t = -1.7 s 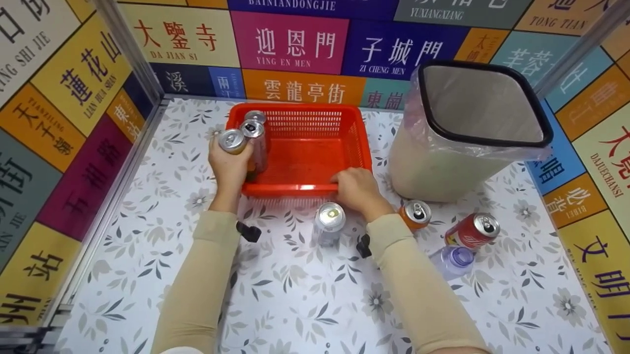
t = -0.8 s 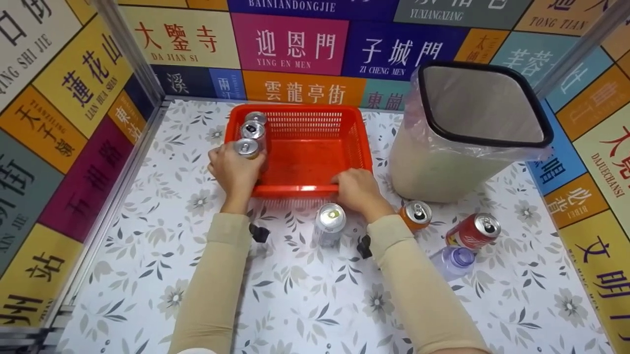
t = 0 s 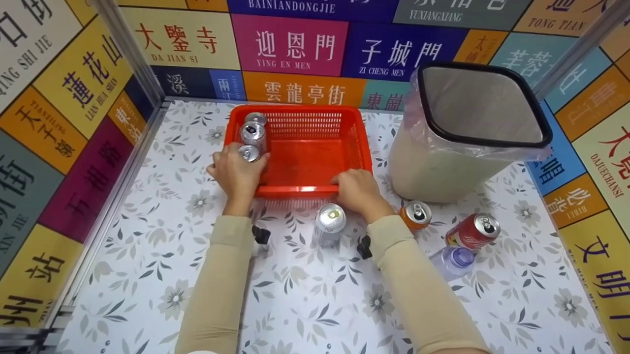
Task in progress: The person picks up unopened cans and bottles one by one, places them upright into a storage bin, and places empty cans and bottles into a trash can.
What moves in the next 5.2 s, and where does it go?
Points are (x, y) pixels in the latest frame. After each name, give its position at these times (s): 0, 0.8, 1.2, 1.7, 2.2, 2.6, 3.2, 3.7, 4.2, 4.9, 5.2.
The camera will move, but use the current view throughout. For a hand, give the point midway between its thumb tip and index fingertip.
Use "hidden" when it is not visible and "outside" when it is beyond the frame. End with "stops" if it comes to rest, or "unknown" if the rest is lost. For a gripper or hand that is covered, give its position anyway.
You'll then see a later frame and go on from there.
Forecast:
silver can: (329, 225) (329, 225) (329, 225) (329, 225) (329, 225) (329, 225) (330, 223) (330, 223) (325, 223) (315, 221) (311, 221)
left hand: (263, 148) (265, 144) (262, 144) (296, 182) (323, 206) (334, 210) (348, 211) (348, 212) (345, 215) (333, 214) (330, 214)

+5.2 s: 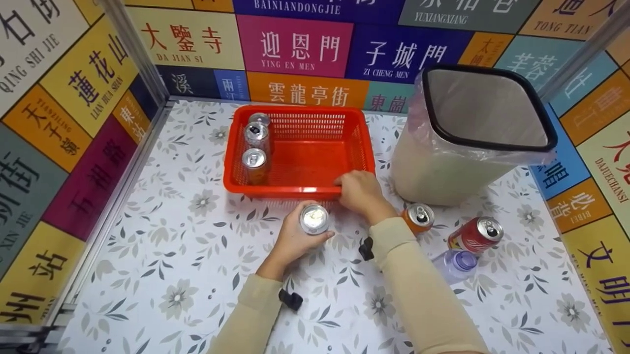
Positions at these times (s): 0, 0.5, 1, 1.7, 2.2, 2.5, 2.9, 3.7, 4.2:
silver can: (314, 222) (314, 217) (321, 200) (293, 136) (294, 118) (293, 112) (289, 105) (292, 110) (294, 112)
left hand: (333, 215) (333, 208) (338, 186) (307, 115) (307, 100) (304, 94) (299, 89) (300, 99) (302, 105)

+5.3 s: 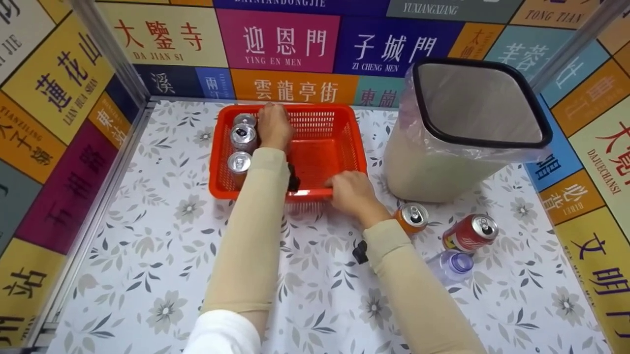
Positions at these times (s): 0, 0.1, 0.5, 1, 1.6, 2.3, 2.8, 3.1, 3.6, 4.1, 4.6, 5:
left hand: (294, 121) (293, 120) (294, 116) (314, 104) (317, 112) (313, 146) (311, 160) (315, 162) (332, 171) (345, 188) (358, 201) (365, 207)
right hand: (334, 189) (334, 189) (334, 189) (335, 188) (335, 187) (335, 189) (333, 191) (337, 185) (385, 156) (491, 121) (486, 150) (485, 152)

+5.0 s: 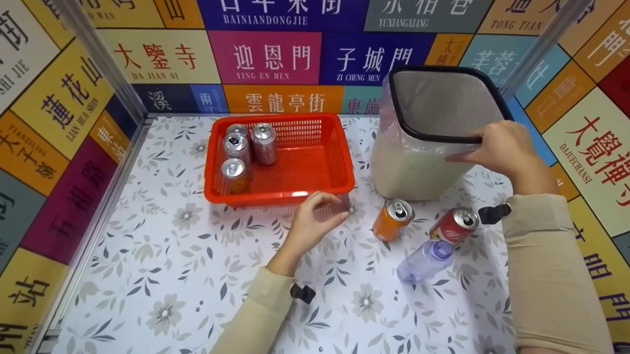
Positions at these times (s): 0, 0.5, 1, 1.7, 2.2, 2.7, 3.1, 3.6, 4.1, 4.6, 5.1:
opened orange can: (393, 219) (393, 219) (393, 219) (393, 219) (375, 228) (368, 223) (370, 199) (372, 162) (403, 112) (416, 75) (433, 84)
cream trash can with black rim: (439, 133) (426, 132) stops
left hand: (350, 204) (369, 211) (393, 212) (408, 218) (390, 222) (386, 218) (388, 195) (392, 157) (425, 106) (436, 70) (447, 79)

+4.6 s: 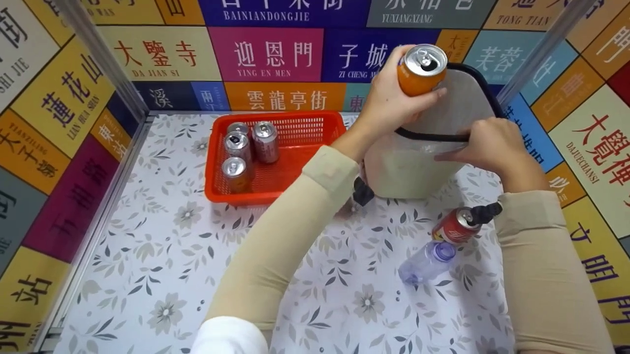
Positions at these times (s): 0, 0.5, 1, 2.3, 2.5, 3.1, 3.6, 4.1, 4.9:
opened orange can: (419, 74) (438, 82) stops
left hand: (440, 68) (452, 77) stops

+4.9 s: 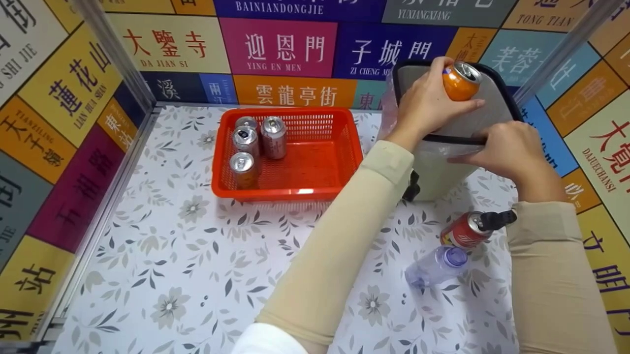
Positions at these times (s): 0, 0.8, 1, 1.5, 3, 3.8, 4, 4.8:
left hand: (470, 79) (471, 79) (471, 80) (473, 80) (464, 112) (447, 202) (441, 225) (448, 257)

